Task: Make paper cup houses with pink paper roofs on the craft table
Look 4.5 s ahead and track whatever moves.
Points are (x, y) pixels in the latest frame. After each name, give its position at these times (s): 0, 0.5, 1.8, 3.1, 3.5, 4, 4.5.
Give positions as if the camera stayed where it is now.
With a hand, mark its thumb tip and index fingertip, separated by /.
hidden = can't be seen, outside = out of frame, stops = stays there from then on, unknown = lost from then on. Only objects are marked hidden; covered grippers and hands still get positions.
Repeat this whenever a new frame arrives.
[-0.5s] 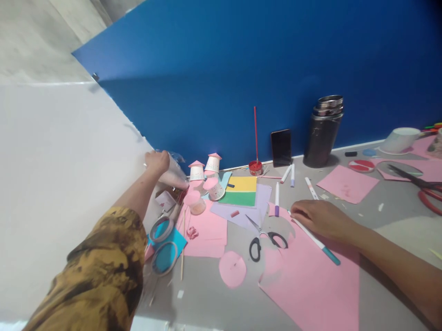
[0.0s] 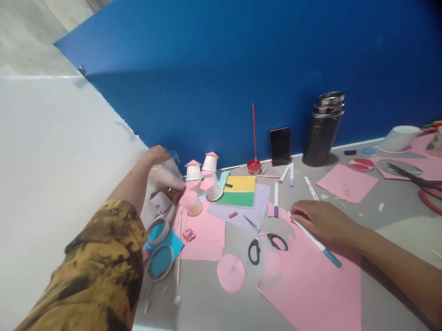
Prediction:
white paper cup: hidden hidden (274, 224) (295, 197) (301, 188) (292, 204) (293, 251)
black-handled scissors: (262, 237) (262, 237) (262, 237) (262, 237) (256, 226) (256, 214) (255, 215)
pink paper sheet with circular cutouts: (316, 282) (316, 282) (316, 282) (318, 293) (306, 293) stops
left hand: (172, 156)/(168, 156) (170, 156)/(166, 153) (258, 206)/(271, 212) (279, 288)/(281, 277) (245, 231)/(243, 231) (259, 225)/(256, 217) (252, 224)/(254, 229)
right hand: (294, 214)/(298, 223) (294, 215)/(297, 223) (286, 258)/(280, 203) (307, 187)/(301, 192) (315, 179)/(308, 185) (301, 198)/(295, 185) (296, 277)/(279, 244)

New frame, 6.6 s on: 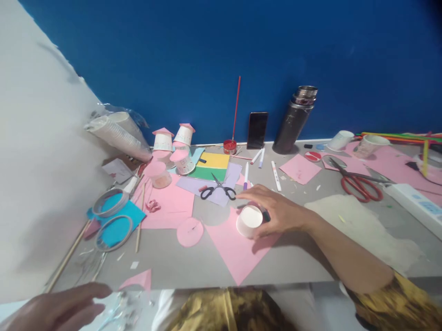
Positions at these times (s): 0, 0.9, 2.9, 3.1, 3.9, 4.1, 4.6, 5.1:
white glue stick with blue label: hidden hidden (276, 150) (272, 150) (237, 179) (240, 183) (241, 194) (208, 176)

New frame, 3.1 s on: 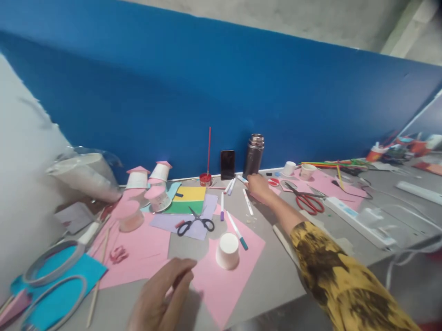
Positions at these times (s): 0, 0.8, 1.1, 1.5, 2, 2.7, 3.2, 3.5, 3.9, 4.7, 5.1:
white paper cup: (228, 250) (228, 250) (228, 250) (228, 250) (228, 250) (228, 250) (228, 250) (228, 250) (228, 250) (233, 219) (229, 228)
white glue stick with blue label: (243, 180) (214, 208) (217, 212) (219, 222) (188, 208) (201, 218) (207, 223) (212, 227) (210, 223) (215, 231) (210, 231)
left hand: (189, 274)/(194, 267) (208, 213)/(210, 208) (210, 217)/(212, 211) (219, 226)/(216, 229) (194, 212)/(196, 226) (206, 221)/(209, 220) (209, 226)/(211, 220) (212, 228)/(214, 223) (211, 224)/(214, 216) (220, 226)/(224, 229) (218, 227)/(219, 231)
right hand: (243, 185)/(246, 179) (224, 206)/(225, 203) (223, 210)/(221, 209) (223, 225)/(216, 220) (256, 184)/(254, 182) (237, 209)/(236, 208) (220, 235)/(220, 217) (218, 236)/(211, 226) (217, 223)/(215, 221) (243, 213)/(236, 214) (231, 209)/(228, 203)

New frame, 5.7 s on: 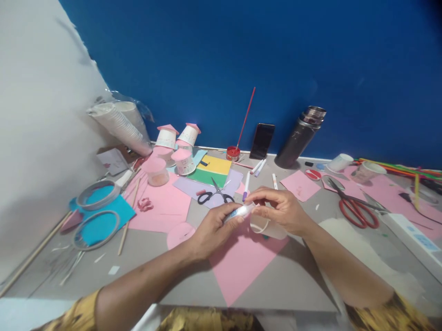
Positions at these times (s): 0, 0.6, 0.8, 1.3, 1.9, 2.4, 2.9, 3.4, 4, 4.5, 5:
white paper cup: (260, 221) (268, 201) (270, 195) (270, 195) (244, 180) (230, 189) (213, 172) (225, 190) (220, 204) (240, 208) (256, 189)
pink paper sheet with circular cutouts: (240, 257) (240, 257) (240, 257) (240, 257) (240, 257) (240, 257) (240, 257) (240, 257) (240, 257) (240, 257) (241, 232)
white marker with teal cap: (264, 234) (264, 234) (264, 234) (264, 234) (264, 234) (264, 234) (264, 234) (261, 214) (276, 207) (274, 200) (273, 193)
white glue stick with blue label: (239, 212) (239, 212) (277, 170) (286, 176) (278, 174) (279, 174) (283, 176) (284, 172) stops
left hand: (246, 215)/(251, 212) (246, 216)/(250, 206) (244, 220)/(248, 203) (251, 200)/(249, 189) (235, 179)/(230, 182) (221, 192)/(222, 196) (200, 172)/(201, 177) (214, 181)/(213, 192) (223, 205)/(225, 210) (230, 195)/(227, 207) (228, 306)/(244, 241)
right hand: (250, 208)/(245, 203) (252, 203)/(248, 199) (290, 167)/(287, 163) (289, 171)/(286, 169) (281, 173)/(282, 165) (280, 171)/(279, 169) (279, 173)/(281, 180) (260, 216)/(262, 211) (271, 198)/(273, 197) (246, 219)/(245, 197) (264, 189)/(263, 177)

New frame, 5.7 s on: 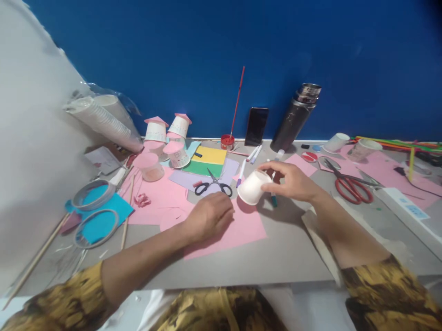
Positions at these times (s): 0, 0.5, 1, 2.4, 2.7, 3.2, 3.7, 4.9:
white paper cup: (253, 187) (244, 211) (244, 209) (247, 206) (246, 207) (245, 208) (244, 203) (245, 201)
pink paper sheet with circular cutouts: (233, 228) (217, 224) stops
left hand: (235, 211)/(232, 220) (189, 177)/(191, 181) (183, 214)/(180, 207) (239, 233)/(253, 222) (245, 231)/(257, 227) (246, 235)/(257, 227) (238, 225)/(251, 219) (244, 220)/(253, 214)
right hand: (260, 186)/(256, 174) (248, 219)/(242, 199) (251, 214)/(244, 196) (274, 160)/(276, 171) (265, 179)/(265, 183) (254, 211)/(242, 200) (261, 182)/(258, 178) (289, 164)/(288, 169)

